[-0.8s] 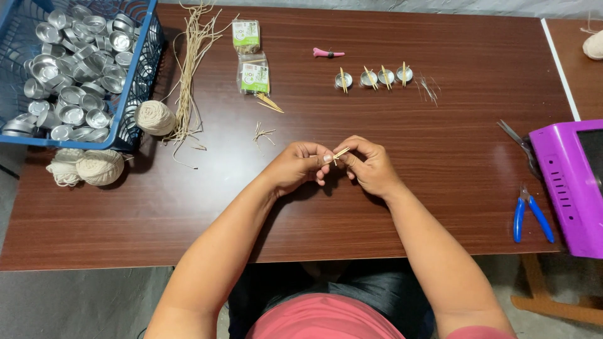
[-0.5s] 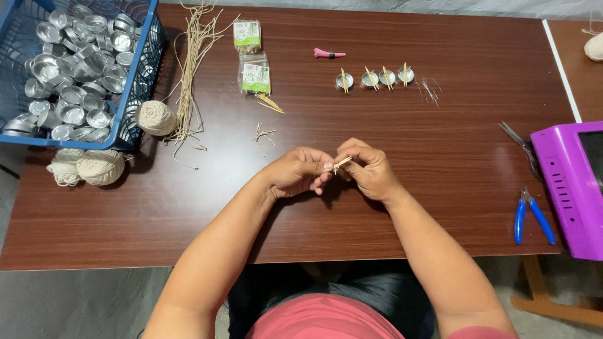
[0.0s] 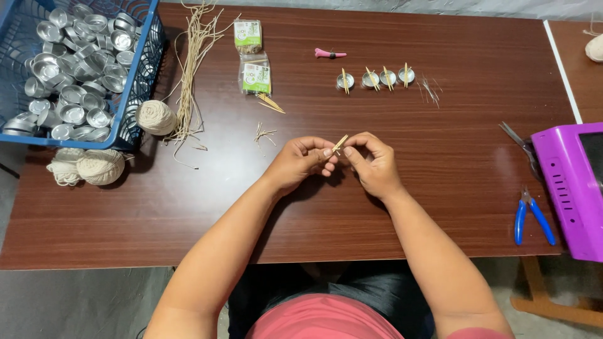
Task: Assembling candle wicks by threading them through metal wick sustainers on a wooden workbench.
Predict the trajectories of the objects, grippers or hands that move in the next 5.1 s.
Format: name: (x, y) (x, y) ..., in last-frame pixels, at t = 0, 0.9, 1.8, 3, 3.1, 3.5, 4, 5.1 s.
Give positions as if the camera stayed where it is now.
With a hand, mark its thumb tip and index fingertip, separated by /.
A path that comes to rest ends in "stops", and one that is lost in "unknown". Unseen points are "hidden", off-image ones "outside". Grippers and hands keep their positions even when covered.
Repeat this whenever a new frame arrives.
left hand: (331, 151)/(335, 148) (333, 150)/(333, 140) (333, 149)/(336, 139) (334, 162)/(331, 151) stops
right hand: (345, 147)/(344, 144) (342, 147)/(343, 143) (346, 148)/(346, 145) (339, 149)/(336, 147) (339, 149)/(336, 147) (339, 150)/(337, 152) (336, 149)/(333, 151) (345, 145)/(341, 146)

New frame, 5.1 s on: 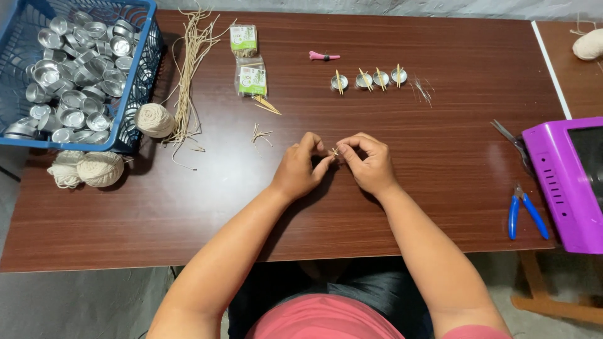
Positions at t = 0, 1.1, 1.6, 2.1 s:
wooden toothpick holder with wick: (334, 153) (344, 142) stops
left hand: (329, 160)/(321, 151) (317, 143)/(308, 136) (76, 98)/(77, 105) (84, 124)/(99, 116)
right hand: (340, 144)/(337, 146) (351, 134)/(348, 136) (348, 133)/(347, 137) (346, 134)/(343, 138)

